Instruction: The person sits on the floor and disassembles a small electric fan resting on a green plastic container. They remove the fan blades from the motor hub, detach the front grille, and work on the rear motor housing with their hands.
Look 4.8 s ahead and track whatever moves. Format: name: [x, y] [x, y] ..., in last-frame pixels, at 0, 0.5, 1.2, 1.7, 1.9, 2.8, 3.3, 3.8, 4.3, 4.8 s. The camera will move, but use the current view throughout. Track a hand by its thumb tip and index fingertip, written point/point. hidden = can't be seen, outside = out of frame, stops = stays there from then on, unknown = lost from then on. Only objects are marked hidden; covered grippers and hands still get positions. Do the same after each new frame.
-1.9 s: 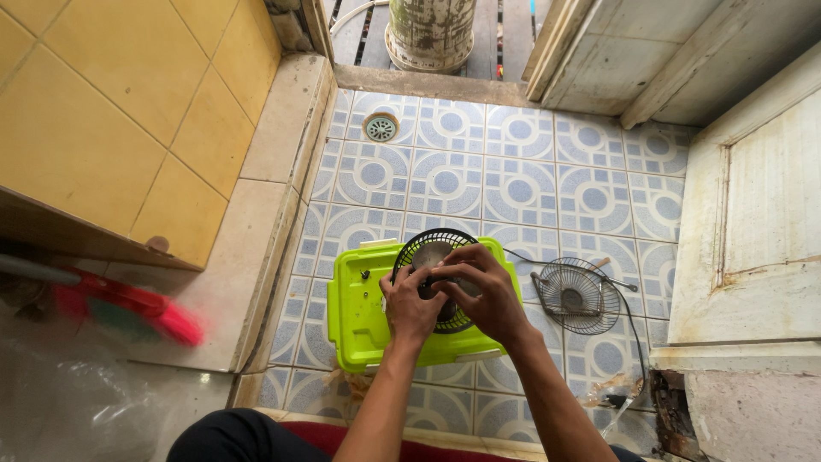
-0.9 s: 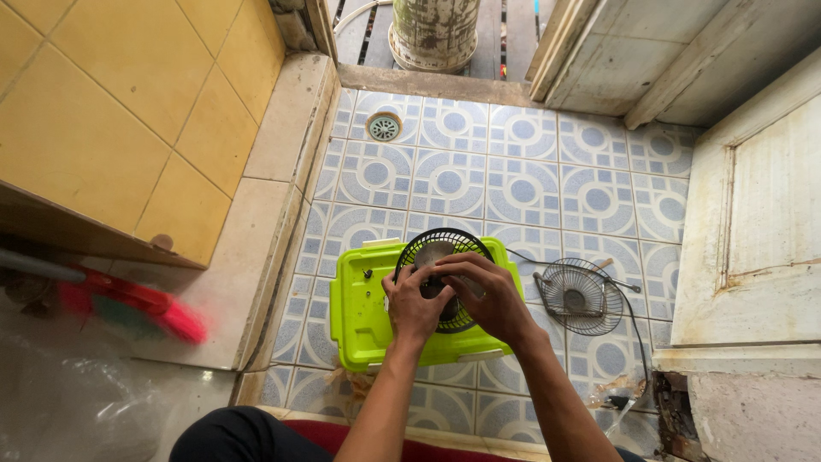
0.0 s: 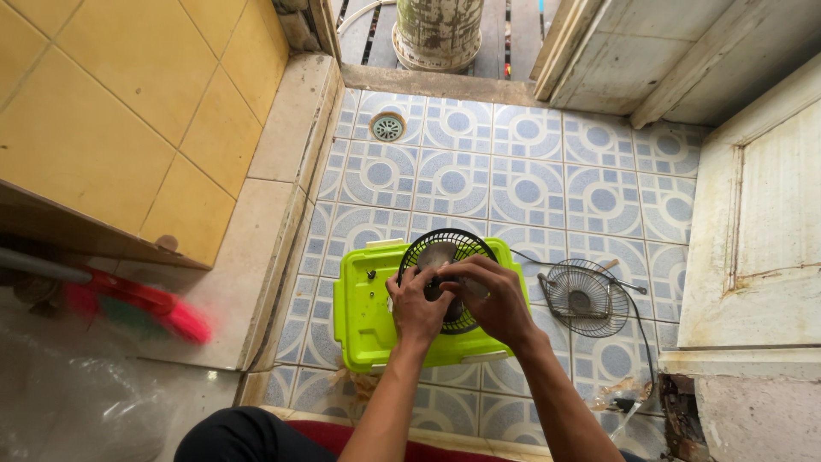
left hand: [451, 293]/[441, 268] [445, 297]/[426, 254] [409, 277]/[407, 258] [417, 285]/[407, 266] [434, 301]/[407, 264] [441, 288]/[413, 265] [448, 291]/[416, 270] stops

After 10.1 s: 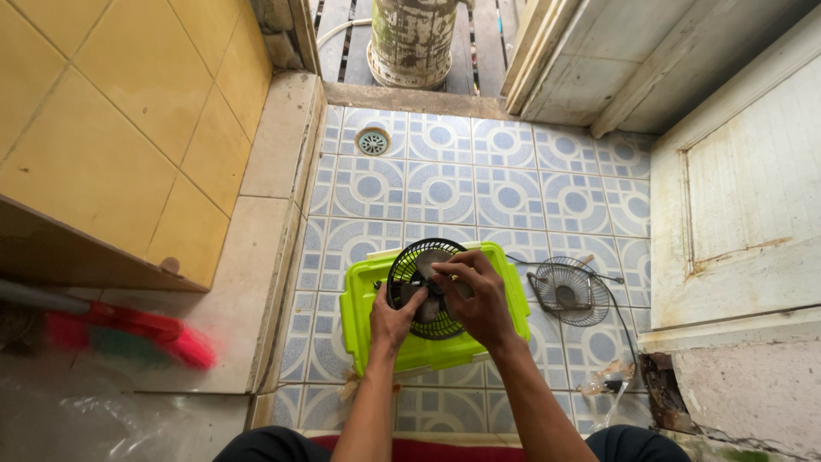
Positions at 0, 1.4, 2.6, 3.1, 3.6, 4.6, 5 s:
left hand: [427, 288]/[410, 282] [432, 292]/[414, 281] stops
right hand: [436, 278]/[436, 262] [441, 284]/[436, 266] [447, 281]/[440, 266] [440, 277]/[435, 251] [442, 277]/[449, 271] [438, 288]/[452, 287] [455, 290]/[451, 282]

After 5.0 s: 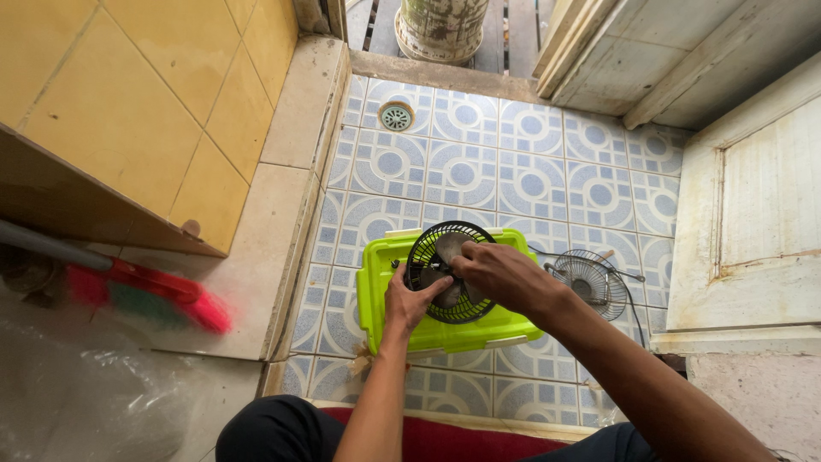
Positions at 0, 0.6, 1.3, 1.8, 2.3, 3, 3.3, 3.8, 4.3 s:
right hand: [471, 276]/[467, 267] [449, 284]/[451, 266] [456, 267]/[456, 250] [456, 261]/[454, 245] [460, 255]/[453, 229] [462, 259]/[455, 240] stops

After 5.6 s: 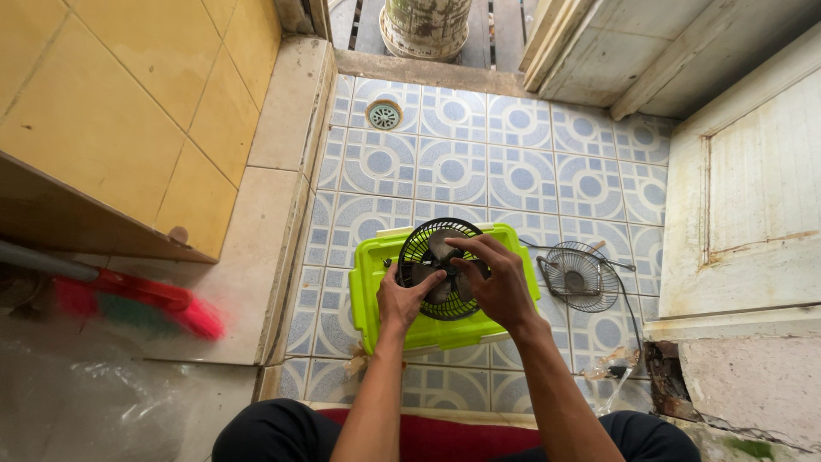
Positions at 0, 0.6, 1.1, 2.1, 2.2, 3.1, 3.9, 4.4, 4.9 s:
right hand: [455, 263]/[449, 240] [457, 263]/[443, 247] [453, 263]/[448, 243] [448, 270]/[439, 247] [442, 275]/[436, 250] [455, 260]/[446, 240] [452, 261]/[445, 243] [444, 260]/[442, 239] [448, 266]/[444, 253]

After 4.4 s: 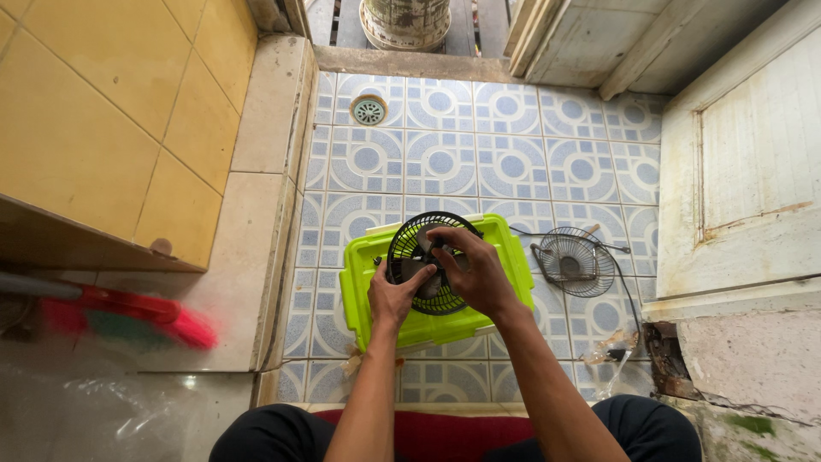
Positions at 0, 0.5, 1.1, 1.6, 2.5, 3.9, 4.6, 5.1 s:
black-handled screwdriver: [437, 245] [437, 251] [517, 231] [493, 266] hidden [496, 259] stops
right hand: [435, 254]/[432, 233] [442, 259]/[436, 246] [512, 231]/[519, 220] [481, 260]/[495, 252] [460, 274]/[462, 240] [431, 282]/[433, 251] stops

